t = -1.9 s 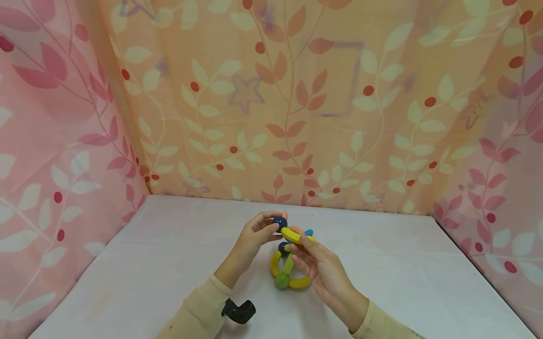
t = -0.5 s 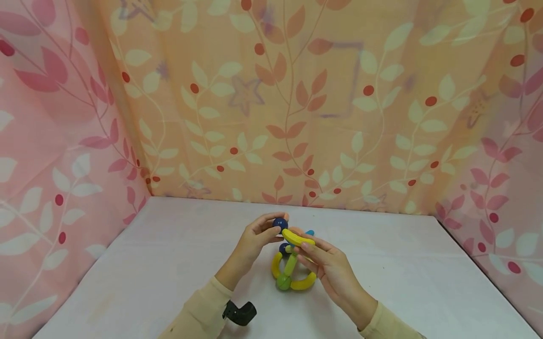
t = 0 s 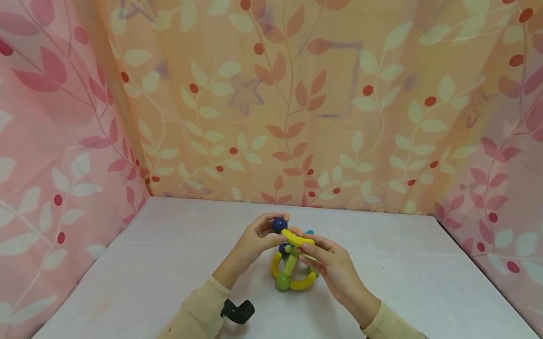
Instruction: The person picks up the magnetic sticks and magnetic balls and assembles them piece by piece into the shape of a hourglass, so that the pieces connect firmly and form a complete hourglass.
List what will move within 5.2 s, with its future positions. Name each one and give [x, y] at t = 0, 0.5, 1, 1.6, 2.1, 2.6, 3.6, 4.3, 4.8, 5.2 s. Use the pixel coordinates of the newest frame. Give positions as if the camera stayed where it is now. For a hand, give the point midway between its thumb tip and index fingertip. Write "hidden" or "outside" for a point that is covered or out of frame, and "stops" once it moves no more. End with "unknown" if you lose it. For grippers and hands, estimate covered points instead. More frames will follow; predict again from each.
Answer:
yellow curved magnetic stick: [297, 239] [296, 241] [298, 239] [295, 246] [293, 248] [293, 248] [292, 249] [292, 248] [292, 248] [283, 248]
red magnetic ball: hidden hidden hidden hidden [308, 243] [303, 241] [308, 223] [310, 214] stops
right hand: [301, 241] [301, 242] [304, 241] [307, 241] [318, 238] [309, 239] [305, 227] [309, 217] stops

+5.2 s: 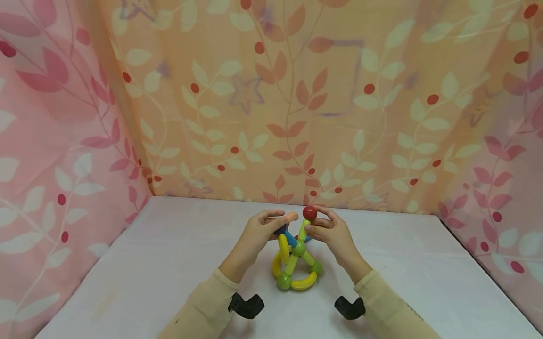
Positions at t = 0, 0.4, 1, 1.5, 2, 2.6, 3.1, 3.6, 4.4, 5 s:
red magnetic ball: [297, 237] [297, 237] [297, 237] [297, 237] [297, 237] [297, 237] [297, 237] [309, 233] [326, 227] [331, 231]
light blue magnetic stick: [308, 239] [308, 239] [308, 239] [308, 239] [308, 239] [308, 239] [308, 239] [311, 237] [334, 242] [316, 239]
right hand: [308, 216] [308, 217] [308, 217] [307, 217] [308, 217] [313, 212] [320, 215] [307, 238] [331, 241] [318, 239]

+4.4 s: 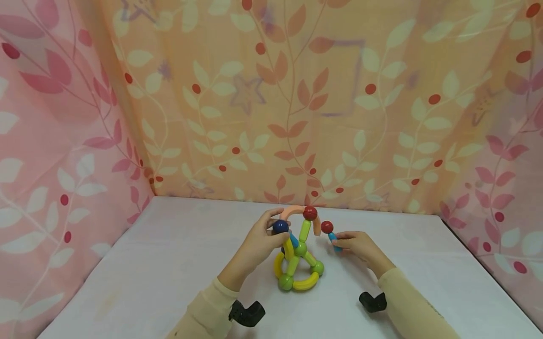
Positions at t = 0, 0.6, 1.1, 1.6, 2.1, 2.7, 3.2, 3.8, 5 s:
red magnetic ball: [327, 227] [332, 231] [324, 237] [323, 240] stops
light blue magnetic stick: [335, 242] [317, 240] [310, 242] stops
right hand: [332, 241] [319, 239] [311, 241] [310, 244] [308, 243] [307, 243] [328, 223] [325, 230] [330, 221]

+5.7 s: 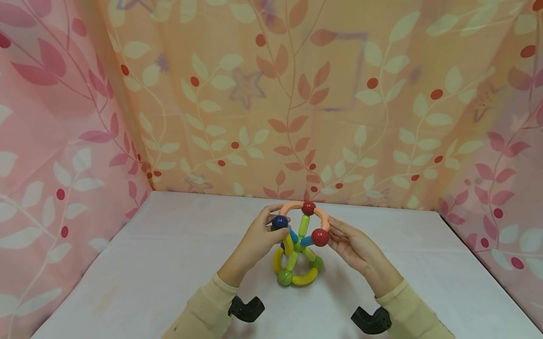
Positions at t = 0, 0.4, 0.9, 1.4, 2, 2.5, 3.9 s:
left hand: [286, 219] [286, 218] [285, 221] [283, 237] [292, 244] [292, 241] [277, 228]

